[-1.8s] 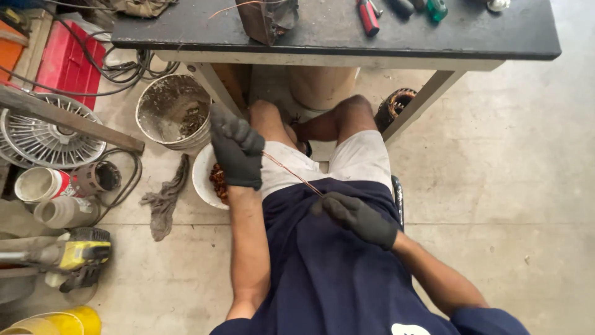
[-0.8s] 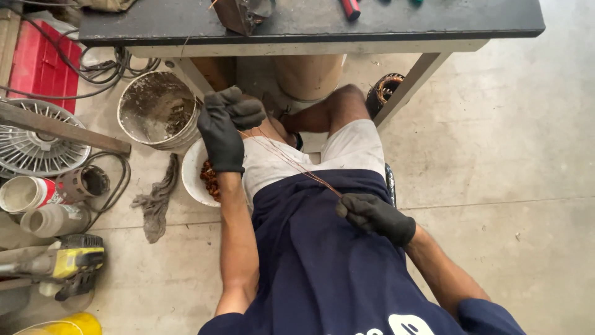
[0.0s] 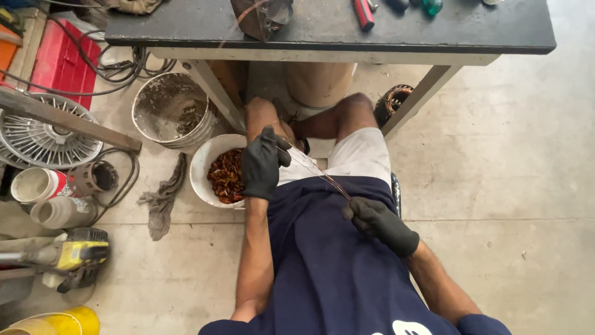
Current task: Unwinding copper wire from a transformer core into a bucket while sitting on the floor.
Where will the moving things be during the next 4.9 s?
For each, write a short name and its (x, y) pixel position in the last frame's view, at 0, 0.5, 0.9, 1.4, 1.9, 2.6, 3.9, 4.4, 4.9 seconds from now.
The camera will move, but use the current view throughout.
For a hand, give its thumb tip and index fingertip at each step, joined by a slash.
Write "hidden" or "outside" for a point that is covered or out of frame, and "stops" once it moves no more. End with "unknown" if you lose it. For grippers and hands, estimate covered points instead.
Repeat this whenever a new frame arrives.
copper wire bundle: (318, 170) (318, 172) (316, 137) (333, 179) (344, 155) (338, 180) (366, 168) (366, 159) (353, 155)
left hand: (266, 131)/(289, 149) (253, 127)/(279, 137) (314, 136)/(332, 131) (295, 129)/(315, 136) (353, 172)/(373, 179) (299, 136)/(310, 144) (384, 166)/(392, 168) (354, 166)/(363, 153) (361, 160)/(365, 152)
right hand: (350, 209)/(342, 222) (355, 208)/(346, 207) (347, 186)/(335, 186) (370, 219)/(364, 233) (372, 205)/(374, 212) (385, 226)/(382, 238) (375, 162)/(373, 154) (393, 153)/(379, 156) (365, 168)/(358, 170)

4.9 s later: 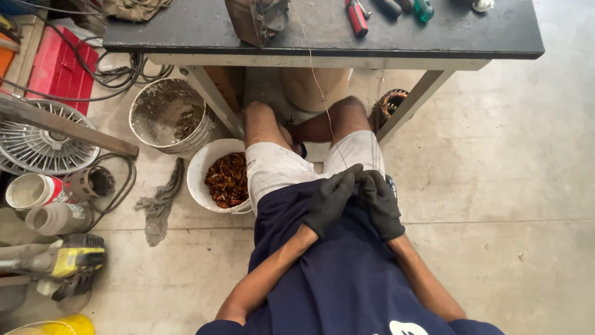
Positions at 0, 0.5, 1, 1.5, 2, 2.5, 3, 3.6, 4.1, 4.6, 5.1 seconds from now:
copper wire bundle: (349, 166) (341, 149) (337, 157) (334, 151) (331, 146) (325, 145) (331, 146) (337, 141) stops
left hand: (356, 172)/(361, 163) (355, 173)/(360, 168) (340, 124)/(348, 144) (316, 74)/(317, 84) (318, 77)/(325, 91) (301, 62)/(310, 77) (319, 76)/(328, 94) (351, 154)/(358, 169) (354, 161)/(356, 181) (365, 181)/(365, 171) (360, 186)/(369, 178)
right hand: (361, 179)/(354, 181) (353, 190)/(346, 202) (346, 208)/(340, 215) (345, 204)/(333, 205) (351, 156)/(328, 153) (343, 190)/(339, 205) (351, 215)/(336, 219) (369, 209)/(345, 216) (360, 224)/(351, 224) (348, 225)/(346, 230) (352, 222)/(357, 193)

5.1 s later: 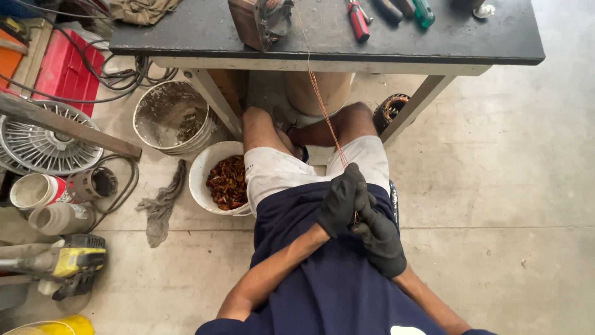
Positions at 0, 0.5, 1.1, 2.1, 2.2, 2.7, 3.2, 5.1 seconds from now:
copper wire bundle: (337, 143) (332, 144) (350, 153) (339, 158) (335, 156) (333, 145) (330, 148) (327, 113)
left hand: (358, 187)/(366, 179) (365, 180)/(365, 176) (371, 190)/(375, 195) (338, 125)/(349, 142) (327, 103)/(335, 117) (298, 66)/(337, 76) (322, 70)/(333, 66) (305, 69)/(296, 58)
right hand: (350, 223)/(354, 194) (348, 220)/(350, 199) (367, 226)/(357, 219) (348, 215)/(347, 211) (348, 216)/(347, 213) (351, 220)/(342, 225) (346, 219)/(339, 224) (348, 158)/(338, 171)

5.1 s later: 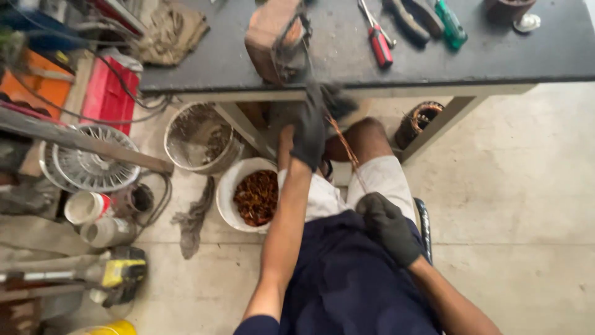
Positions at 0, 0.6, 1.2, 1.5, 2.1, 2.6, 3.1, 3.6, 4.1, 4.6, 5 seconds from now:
copper wire bundle: (348, 149) (366, 110) (438, 150) (440, 135) (532, 171) outside (580, 276) (572, 246) (560, 178) (543, 190) (551, 232)
left hand: (323, 103)/(313, 92) (239, 58)/(227, 33) (242, 64)/(242, 49) (246, 42)/(257, 27) (240, 36)/(258, 34) (332, 82)/(329, 59) (554, 282)/outside (505, 241)/(485, 238) (504, 208)/(501, 184) (480, 202)/(473, 192) (471, 209)/(464, 198)
right hand: (370, 197)/(360, 210) (402, 139)/(395, 154) (474, 172)/(459, 190) (478, 157)/(460, 171) unknown

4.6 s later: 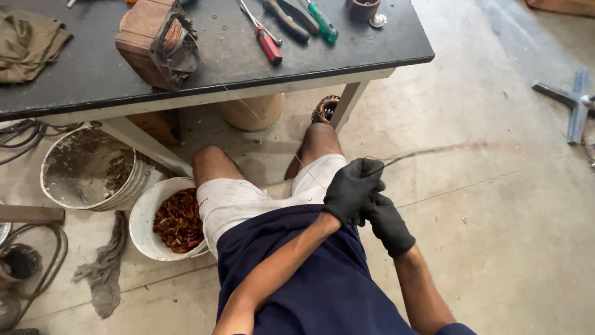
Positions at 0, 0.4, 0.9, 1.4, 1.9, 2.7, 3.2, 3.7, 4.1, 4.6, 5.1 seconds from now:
copper wire bundle: (423, 153) (432, 182) (450, 160) (299, 130) (278, 119) (278, 137) (290, 148) (266, 140) (264, 130) (263, 126) (273, 128)
left hand: (380, 170)/(375, 164) (376, 180)/(370, 172) (388, 203)/(384, 194) (327, 160)/(328, 150) (309, 153)/(324, 149) (317, 159)/(323, 157) (318, 183)/(314, 172) (313, 200)/(320, 191) (253, 151)/(257, 134) (231, 58)/(258, 63) (235, 63)/(256, 77)
right hand: (364, 202)/(359, 200) (439, 184)/(426, 152) (470, 148)/(448, 146) (352, 174)/(345, 170) (325, 193)/(323, 180) (319, 199)/(315, 196) (325, 159)/(316, 154) (267, 143)/(265, 161) (273, 146)/(269, 164) (282, 146)/(282, 163) (299, 166)/(307, 172)

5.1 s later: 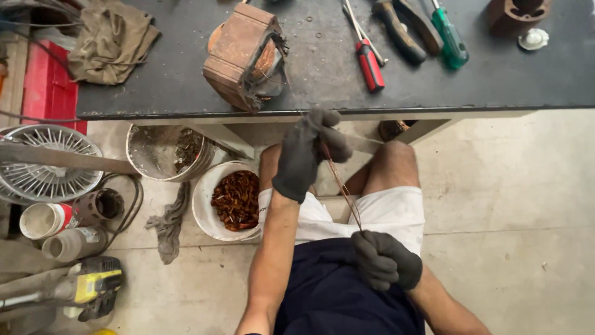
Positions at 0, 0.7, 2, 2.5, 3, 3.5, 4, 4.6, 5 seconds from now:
copper wire bundle: (346, 194) (350, 181) (338, 211) (336, 200) (334, 202) (338, 202) (329, 210) (330, 226) (332, 213)
left hand: (314, 112)/(337, 124) (295, 130)/(318, 107) (287, 127)/(301, 120) (298, 127)/(300, 124) (289, 129)/(306, 117) (297, 137)/(298, 142) (295, 141)/(304, 127) (300, 142)/(307, 131) (282, 146)/(291, 135)
right hand: (368, 236)/(377, 251) (392, 236)/(400, 247) (393, 265)/(385, 277) (372, 262)/(370, 247) (373, 275)/(370, 284) (375, 257)/(375, 246) (365, 278)/(359, 287) (365, 275)/(363, 285) (373, 278)/(372, 283)

